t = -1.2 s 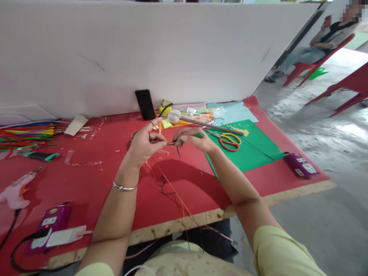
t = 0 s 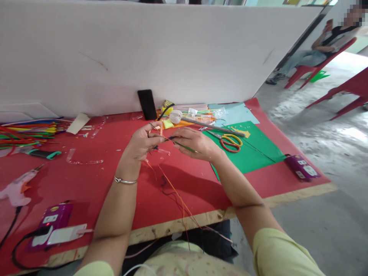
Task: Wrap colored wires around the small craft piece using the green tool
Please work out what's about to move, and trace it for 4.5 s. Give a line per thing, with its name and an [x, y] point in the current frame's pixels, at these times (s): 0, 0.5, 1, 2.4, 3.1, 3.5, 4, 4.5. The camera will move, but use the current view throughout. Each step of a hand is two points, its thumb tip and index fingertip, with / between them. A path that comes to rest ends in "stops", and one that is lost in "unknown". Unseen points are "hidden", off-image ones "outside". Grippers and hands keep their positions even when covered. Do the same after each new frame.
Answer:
green-handled hook tool: [183, 146] [185, 139] [189, 139] [189, 140] [189, 141] [188, 141] [188, 138] [183, 135]
right hand: [176, 147]/[168, 145] [183, 135]/[176, 143] [178, 132]/[172, 140] [178, 143]/[172, 141] [177, 143]/[172, 144] [177, 142]/[172, 145] [179, 133]/[174, 144] [180, 123]/[175, 135]

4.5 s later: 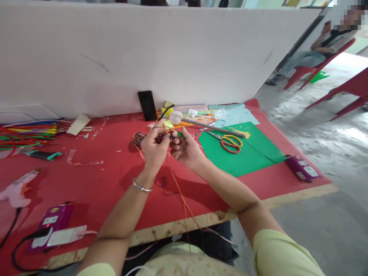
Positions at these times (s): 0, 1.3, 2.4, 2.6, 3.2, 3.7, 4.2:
green-handled hook tool: [183, 136] [187, 143] [186, 139] [186, 139] [186, 140] [185, 140] [183, 143]
right hand: [180, 124]/[175, 136] [178, 140]/[175, 143] [180, 134]/[176, 141] [179, 136]/[176, 142] [179, 144]/[171, 139] [179, 148]/[168, 138] [177, 151]/[167, 137]

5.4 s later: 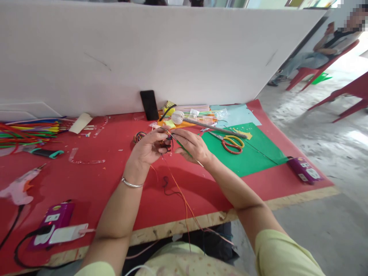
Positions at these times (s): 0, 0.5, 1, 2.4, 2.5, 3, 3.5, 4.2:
green-handled hook tool: [185, 150] [187, 144] [185, 145] [179, 143] [179, 143] [177, 148] [181, 148] [180, 148]
small dark craft piece with trailing wires: [168, 140] [170, 135] [171, 135] [164, 139] [163, 139] [160, 147] [157, 147] [155, 142]
left hand: [168, 137]/[168, 129] [173, 134]/[169, 126] [171, 134]/[165, 117] [164, 132]/[163, 124] [164, 133]/[163, 126] [160, 141]/[162, 130] [158, 141]/[157, 132] [157, 138]/[157, 129]
right hand: [175, 154]/[168, 137] [177, 147]/[171, 134] [177, 145]/[172, 136] [167, 146]/[164, 132] [167, 147]/[163, 133] [164, 155]/[157, 137] [169, 157]/[161, 139] [171, 151]/[163, 139]

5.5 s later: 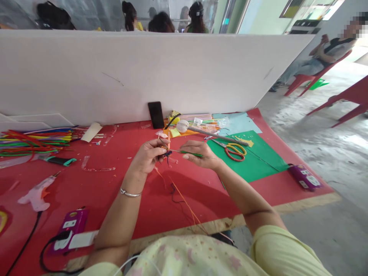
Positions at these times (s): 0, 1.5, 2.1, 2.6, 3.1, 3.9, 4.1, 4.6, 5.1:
green-handled hook tool: [191, 153] [182, 144] [180, 145] [184, 147] [186, 148] [189, 151] [188, 151] [187, 149] [187, 153]
small dark craft piece with trailing wires: [166, 154] [168, 141] [167, 145] [166, 147] [166, 148] [167, 149] [169, 147] [170, 146] [170, 150]
left hand: [168, 151]/[169, 142] [170, 141]/[167, 133] [167, 142]/[166, 133] [167, 145]/[168, 136] [165, 145]/[167, 137] [167, 146]/[169, 139] stops
right hand: [183, 158]/[177, 152] [179, 134]/[172, 144] [178, 138]/[170, 147] [179, 146]/[172, 148] [180, 152]/[173, 148] [182, 156]/[175, 148] [181, 155]/[175, 148] [182, 150]/[175, 150] [179, 159]/[174, 147]

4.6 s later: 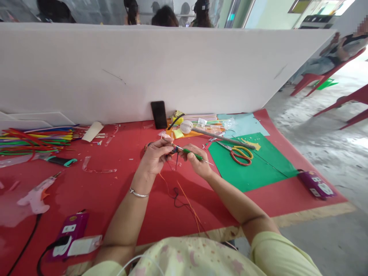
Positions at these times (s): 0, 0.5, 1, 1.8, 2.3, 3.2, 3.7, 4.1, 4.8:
green-handled hook tool: [193, 154] [192, 158] [193, 159] [197, 158] [192, 151] [189, 151] [190, 146] [190, 146] [196, 149]
small dark craft piece with trailing wires: [174, 150] [174, 154] [173, 154] [172, 158] [172, 147] [173, 147] [173, 150] [175, 151] [178, 156]
left hand: [175, 148]/[172, 141] [174, 150]/[174, 142] [173, 151]/[174, 143] [173, 155]/[176, 148] [178, 148]/[175, 140] [174, 143]/[171, 138] [174, 147]/[172, 141] [174, 149]/[173, 141] [177, 156]/[178, 148]
right hand: [187, 155]/[179, 154] [183, 164]/[178, 151] [185, 164]/[180, 153] [190, 162]/[183, 159] [186, 147]/[181, 156] [186, 148]/[177, 148] [188, 137]/[181, 147] [188, 137]/[181, 147] [189, 149]/[183, 156]

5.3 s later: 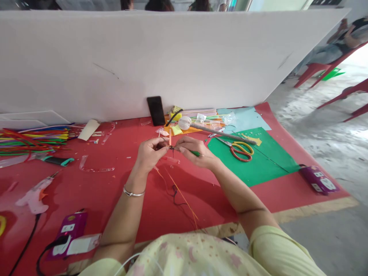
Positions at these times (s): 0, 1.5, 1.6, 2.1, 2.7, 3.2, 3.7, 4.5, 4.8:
green-handled hook tool: [191, 152] [187, 148] stops
right hand: [180, 149]/[174, 154] [185, 143]/[177, 151] [184, 140]/[175, 148] [185, 140]/[176, 146] [183, 137]/[177, 144] [184, 134]/[175, 143] [187, 134]/[175, 145] [186, 137]/[175, 146] [188, 138]/[175, 144]

